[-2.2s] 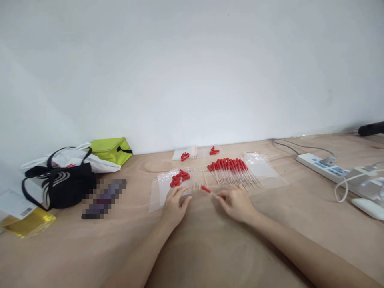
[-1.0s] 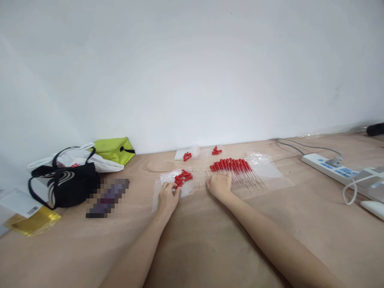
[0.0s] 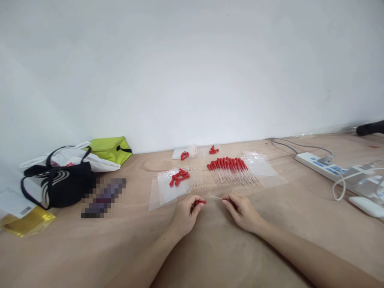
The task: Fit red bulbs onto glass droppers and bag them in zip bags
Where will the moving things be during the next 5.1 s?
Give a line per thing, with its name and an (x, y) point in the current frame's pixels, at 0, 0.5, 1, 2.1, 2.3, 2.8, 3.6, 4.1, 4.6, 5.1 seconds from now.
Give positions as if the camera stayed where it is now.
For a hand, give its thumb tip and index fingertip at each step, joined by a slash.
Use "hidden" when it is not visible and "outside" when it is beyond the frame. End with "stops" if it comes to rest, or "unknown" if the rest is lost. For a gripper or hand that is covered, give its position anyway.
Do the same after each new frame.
red rubber bulb: (200, 202) (202, 206) (201, 211) (216, 173) (234, 163) (230, 166) hidden hidden hidden hidden
clear glass dropper tube: (218, 198) (214, 206) (214, 208) (224, 181) (239, 171) (234, 173) hidden hidden hidden hidden
red rubber bulb: hidden hidden hidden hidden hidden hidden (181, 176) (184, 177) (183, 176) (197, 207)
clear glass dropper tube: hidden hidden hidden hidden hidden hidden (204, 177) (220, 182) (225, 183) (222, 185)
left hand: (202, 203)/(205, 204) (205, 207)/(208, 210) (207, 212)/(208, 215) (201, 211)/(202, 195) (202, 213)/(206, 205) (202, 213)/(206, 206) (184, 178)/(185, 171) (188, 176)/(191, 174) (187, 176)/(189, 171) (200, 209)/(200, 206)
right hand: (225, 201)/(222, 204) (220, 207)/(217, 211) (221, 207)/(218, 213) (227, 185)/(225, 186) (234, 166)/(234, 167) (230, 168)/(230, 169) (206, 180)/(207, 176) (223, 186)/(221, 181) (229, 190)/(225, 182) (228, 192)/(221, 189)

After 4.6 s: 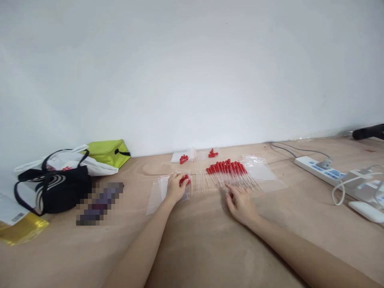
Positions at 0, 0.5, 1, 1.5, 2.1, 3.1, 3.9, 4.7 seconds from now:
red rubber bulb: (182, 180) (197, 213) (197, 207) (201, 211) (202, 218) (213, 169) hidden hidden
clear glass dropper tube: (224, 188) (222, 190) (215, 200) (211, 209) (212, 216) hidden hidden hidden
red rubber bulb: hidden hidden hidden hidden hidden hidden (174, 189) (200, 206)
clear glass dropper tube: hidden hidden hidden hidden hidden hidden (207, 181) (213, 205)
left hand: (186, 180)/(189, 175) (200, 214)/(200, 212) (200, 209)/(200, 212) (204, 211)/(207, 213) (206, 217)/(207, 221) (197, 209)/(198, 210) (180, 192)/(179, 193) (202, 209)/(203, 210)
right hand: (229, 195)/(224, 186) (228, 197)/(221, 194) (222, 203)/(217, 204) (218, 209)/(212, 208) (216, 213)/(213, 219) (213, 174)/(214, 175) (210, 180)/(211, 182) (222, 209)/(215, 208)

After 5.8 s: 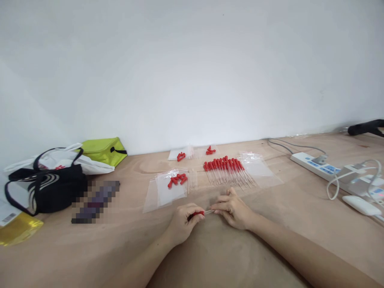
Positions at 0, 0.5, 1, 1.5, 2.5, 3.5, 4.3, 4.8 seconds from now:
red rubber bulb: (199, 213) (199, 217) (199, 211) (214, 166) hidden hidden hidden hidden
red rubber bulb: hidden hidden hidden hidden (181, 180) (199, 206) (197, 210) (196, 215)
clear glass dropper tube: hidden hidden hidden hidden (196, 177) (213, 201) (208, 208) (208, 212)
left hand: (203, 214)/(206, 218) (206, 218)/(206, 222) (199, 210)/(202, 213) (197, 211)/(201, 209) (184, 180)/(183, 181) (199, 211)/(197, 209) (201, 212)/(204, 210) (202, 217)/(205, 219)
right hand: (216, 210)/(208, 211) (215, 213)/(214, 220) (210, 214)/(209, 217) (214, 171)/(214, 171) (200, 178)/(201, 176) (220, 204)/(213, 204) (215, 209)/(208, 208) (216, 210)/(211, 215)

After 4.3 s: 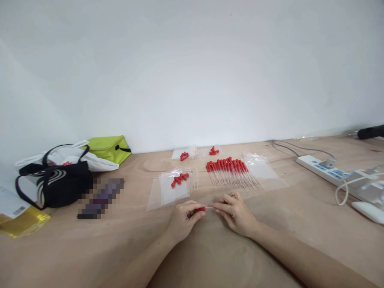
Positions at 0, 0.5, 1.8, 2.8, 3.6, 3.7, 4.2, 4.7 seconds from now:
red rubber bulb: (200, 210) (200, 215) (220, 166) hidden hidden hidden hidden hidden
red rubber bulb: hidden hidden hidden (179, 178) (193, 185) (194, 199) (197, 206) (199, 205)
clear glass dropper tube: hidden hidden hidden (202, 178) (214, 179) (218, 180) (215, 197) (213, 203)
left hand: (204, 212)/(207, 210) (205, 217)/(208, 219) (201, 213)/(205, 212) (182, 177)/(183, 174) (192, 188)/(194, 187) (194, 201)/(196, 200) (199, 208)/(202, 207) (202, 208)/(192, 208)
right hand: (219, 210)/(211, 208) (220, 210)/(214, 215) (219, 169)/(220, 169) (204, 182)/(204, 179) (217, 188)/(215, 185) (222, 191)/(218, 186) (223, 201)/(218, 202) (220, 207)/(215, 207)

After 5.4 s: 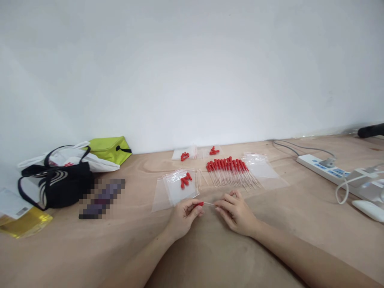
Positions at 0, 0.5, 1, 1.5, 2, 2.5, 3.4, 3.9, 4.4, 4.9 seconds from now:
red rubber bulb: (199, 204) (200, 215) (200, 221) (208, 183) (205, 167) stops
clear glass dropper tube: (211, 205) (211, 212) (211, 218) (216, 191) (207, 175) (208, 176) (210, 178) stops
red rubber bulb: hidden hidden hidden hidden hidden (182, 185) (197, 201) (200, 205) (202, 210) (201, 214)
clear glass dropper tube: hidden hidden hidden hidden hidden (200, 178) (217, 198) (214, 205) (212, 209) (213, 211)
left hand: (203, 207)/(204, 206) (205, 216)/(207, 219) (207, 221)/(210, 223) (199, 208)/(201, 198) (201, 212)/(204, 210) (189, 195)/(188, 198) (198, 204)/(200, 203) (205, 208)/(205, 209) (205, 211)/(209, 213) (207, 215)/(208, 216)
right hand: (220, 209)/(214, 208) (221, 209)/(211, 212) (217, 216)/(216, 224) (217, 195)/(215, 200) (206, 174)/(207, 175) (205, 177)/(205, 179) (226, 202)/(219, 202) (222, 208)/(218, 210) (220, 208)/(213, 211) (220, 210)/(216, 215)

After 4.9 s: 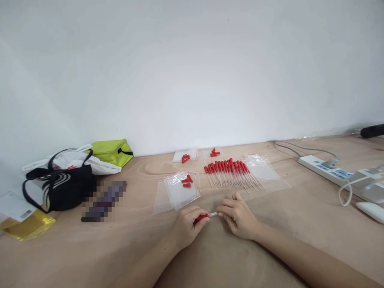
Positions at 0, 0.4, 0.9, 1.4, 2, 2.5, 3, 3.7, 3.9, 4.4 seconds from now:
red rubber bulb: (206, 170) (206, 170) (206, 170) (206, 170) (199, 173) stops
red rubber bulb: (202, 217) (203, 220) (198, 213) (212, 168) hidden hidden hidden hidden hidden hidden
red rubber bulb: (187, 185) (187, 185) (187, 185) (187, 185) (187, 185) (186, 183) (198, 206) (202, 207) (202, 206) (204, 214)
clear glass dropper tube: hidden hidden hidden hidden hidden (199, 180) (224, 191) (213, 208) (213, 207) (213, 213)
left hand: (208, 217)/(209, 219) (210, 220)/(211, 223) (203, 216)/(205, 211) (204, 220)/(209, 216) (190, 195)/(194, 194) (187, 186)/(190, 184) (199, 207)/(202, 198) (204, 208)/(207, 209) (203, 208)/(207, 210) (208, 216)/(208, 219)
right hand: (221, 212)/(217, 217) (218, 216)/(216, 225) (214, 218)/(214, 222) (211, 176)/(212, 175) (201, 180)/(204, 183) (204, 179)/(206, 182) (231, 198)/(223, 193) (222, 212)/(215, 211) (222, 212)/(215, 211) (223, 212)/(214, 214)

